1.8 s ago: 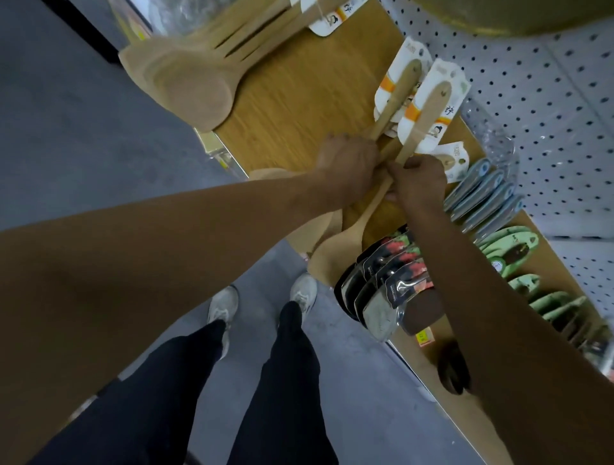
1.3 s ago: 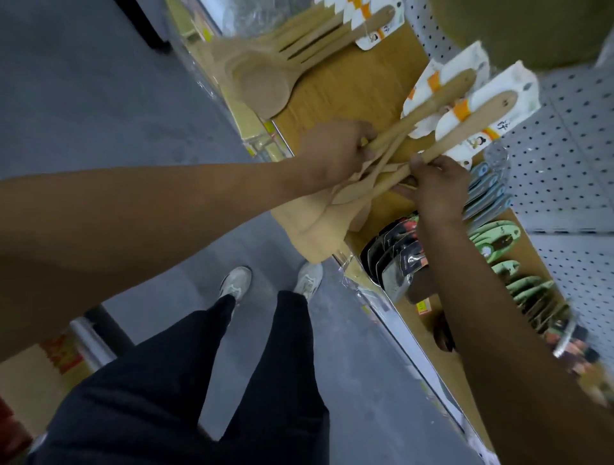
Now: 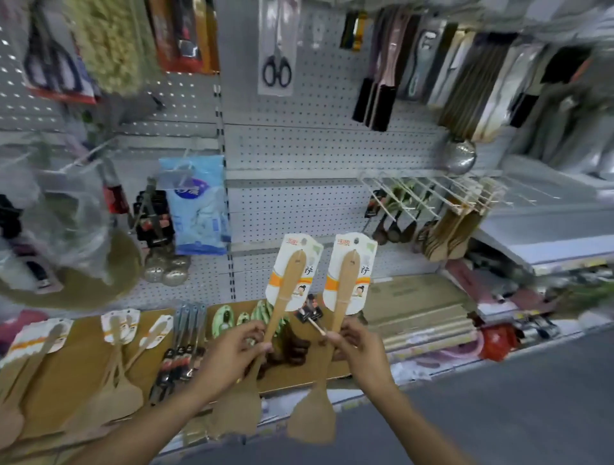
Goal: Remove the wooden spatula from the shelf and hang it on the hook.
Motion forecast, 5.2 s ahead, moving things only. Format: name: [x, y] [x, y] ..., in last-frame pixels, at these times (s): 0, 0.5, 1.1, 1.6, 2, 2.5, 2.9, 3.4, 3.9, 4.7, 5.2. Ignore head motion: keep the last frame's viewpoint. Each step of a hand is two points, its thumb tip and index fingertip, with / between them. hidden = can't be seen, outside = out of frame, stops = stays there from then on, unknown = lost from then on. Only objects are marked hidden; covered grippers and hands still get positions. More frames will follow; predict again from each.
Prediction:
wooden spatula with card label: [332, 340] [486, 332] [547, 274] [557, 250] [542, 238] [532, 245] [520, 246] [506, 234] [481, 227] [484, 219] [484, 219]
wooden spatula with card label: [269, 336] [439, 318] [504, 258] [522, 242] [532, 231] [538, 238] [536, 237] [531, 236] [529, 230] [544, 228] [534, 237]
left hand: [270, 347]/[269, 340] [422, 333]/[424, 324] [491, 279]/[499, 267] [513, 259]/[516, 254] [525, 242]/[509, 248] [523, 253]/[515, 257] [520, 254]/[515, 256] [514, 251]/[511, 253] [510, 248]/[510, 247] [529, 243]/[521, 246] [516, 267]/[518, 266]
right hand: [328, 335]/[328, 334] [482, 330]/[483, 332] [540, 277]/[542, 277] [551, 253]/[556, 256] [538, 242]/[547, 242] [531, 252]/[539, 249] [522, 250]/[523, 252] [507, 237]/[506, 235] [485, 230]/[481, 232] [526, 241]/[521, 237] [520, 247]/[520, 243]

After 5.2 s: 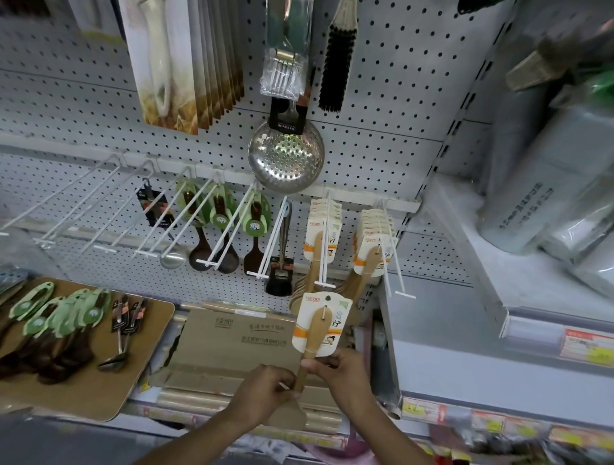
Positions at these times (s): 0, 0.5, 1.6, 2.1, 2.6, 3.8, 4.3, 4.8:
wooden spatula with card label: [306, 362] [300, 348] [301, 336] [307, 298] [310, 285] [288, 283] hidden hidden
left hand: [300, 396]/[299, 397] [297, 381]/[292, 382] [298, 370]/[293, 370] [305, 329]/[302, 331] [307, 309]/[307, 309] [146, 351]/[146, 315] outside outside
right hand: [302, 365]/[301, 359] [298, 346]/[297, 336] [300, 335]/[299, 327] [308, 297]/[308, 294] [313, 282]/[316, 284] [209, 331]/[205, 300] outside outside

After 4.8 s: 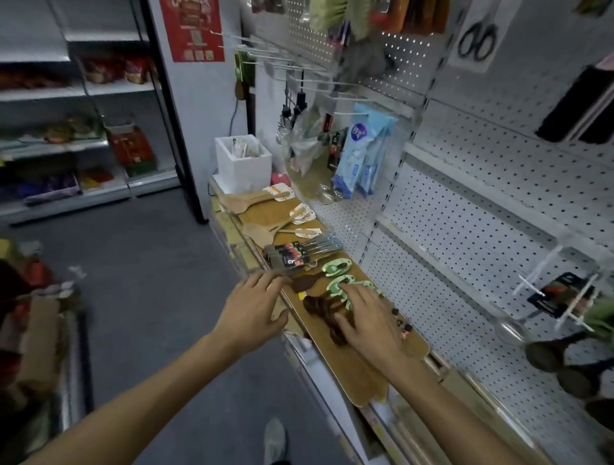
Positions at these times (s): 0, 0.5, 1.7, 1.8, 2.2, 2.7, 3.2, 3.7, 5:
wooden spatula with card label: [278, 226] [278, 226] [278, 226] [278, 226] [278, 226] [282, 223] [274, 213] [241, 202] [297, 203]
wooden spatula with card label: hidden hidden [268, 215] [268, 215] [268, 215] [275, 218] [263, 212] [223, 199] [271, 208]
left hand: [287, 309]/[288, 281] [245, 235]/[244, 218] [233, 200]/[238, 196] [239, 206]/[244, 201] [263, 217]/[265, 214] [273, 221]/[271, 221] [253, 212]/[258, 212] [218, 205]/[218, 206] [267, 215]/[260, 210]
right hand: [336, 311]/[341, 285] [291, 242]/[293, 224] [252, 207]/[260, 203] [258, 208]/[265, 204] [279, 216]/[284, 218] [281, 219]/[281, 223] [271, 211]/[271, 214] [236, 202]/[236, 204] [284, 200]/[287, 204]

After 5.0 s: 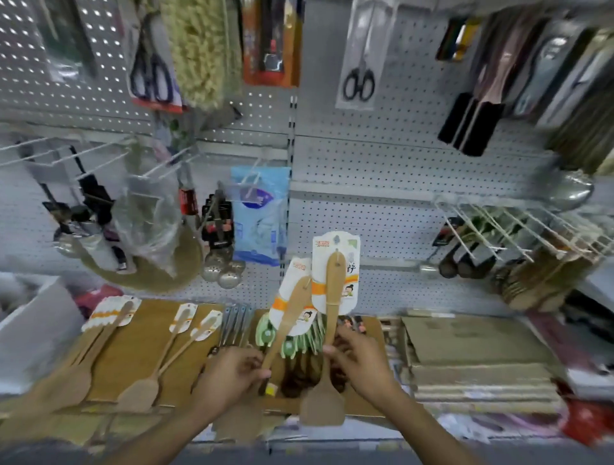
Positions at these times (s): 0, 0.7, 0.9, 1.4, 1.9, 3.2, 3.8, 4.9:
wooden spatula with card label: [330, 331] [593, 377] outside outside outside outside outside [592, 269]
wooden spatula with card label: [269, 360] [503, 360] [540, 359] [587, 326] [600, 312] outside stops
left hand: [272, 373]/[256, 377] [501, 383]/[508, 382] [540, 381]/[543, 376] [582, 344]/[585, 338] [596, 326]/[588, 321] outside outside outside
right hand: [321, 342]/[323, 343] [574, 384]/[579, 387] [606, 382]/[610, 385] outside outside outside outside outside

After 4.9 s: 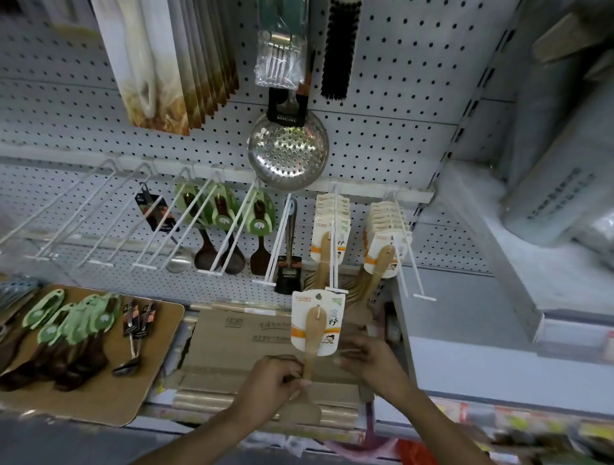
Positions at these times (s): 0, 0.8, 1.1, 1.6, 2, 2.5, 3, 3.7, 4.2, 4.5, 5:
wooden spatula with card label: [309, 364] [304, 376] [305, 365] [308, 358] [310, 341] [315, 308] [319, 289] [318, 278] [318, 278] [318, 278] hidden
left hand: [311, 383]/[298, 388] [300, 414]/[299, 412] [299, 401]/[300, 396] [303, 397]/[303, 394] [307, 371]/[304, 370] [311, 332]/[310, 334] [316, 315]/[317, 315] [282, 312]/[285, 297] [221, 346]/[221, 313] [108, 408]/[108, 364] outside
right hand: [334, 363]/[329, 342] [299, 380]/[301, 371] [302, 365]/[301, 358] [307, 358]/[304, 351] [310, 337]/[310, 333] [314, 306]/[318, 308] [319, 291]/[322, 293] [332, 314]/[328, 300] [276, 333]/[268, 304] [183, 377]/[173, 341] outside

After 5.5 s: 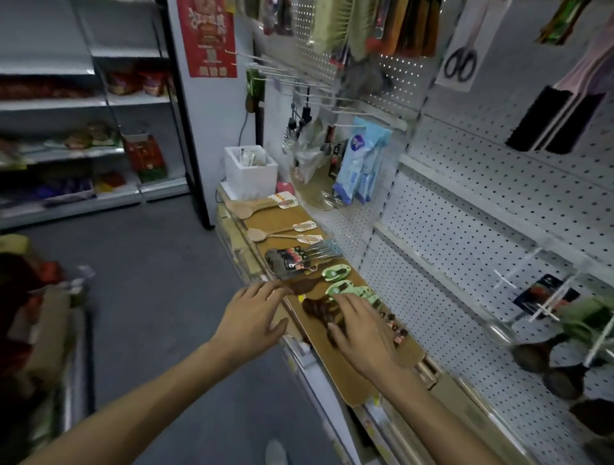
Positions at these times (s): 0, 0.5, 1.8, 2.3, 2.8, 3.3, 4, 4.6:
wooden spatula with card label: [283, 236] [283, 236] [283, 236] [283, 236] [280, 236] [277, 236] [254, 194] [259, 172]
wooden spatula with card label: [278, 231] [278, 231] [278, 231] [278, 231] [275, 230] [271, 229] [238, 191] [236, 165]
left hand: [288, 317]/[290, 290] [257, 246]/[256, 230] [232, 187]/[237, 181] [256, 211]/[260, 208] unknown
right hand: [330, 321]/[334, 292] [290, 245]/[290, 227] [254, 194]/[260, 187] [277, 221]/[285, 221] unknown

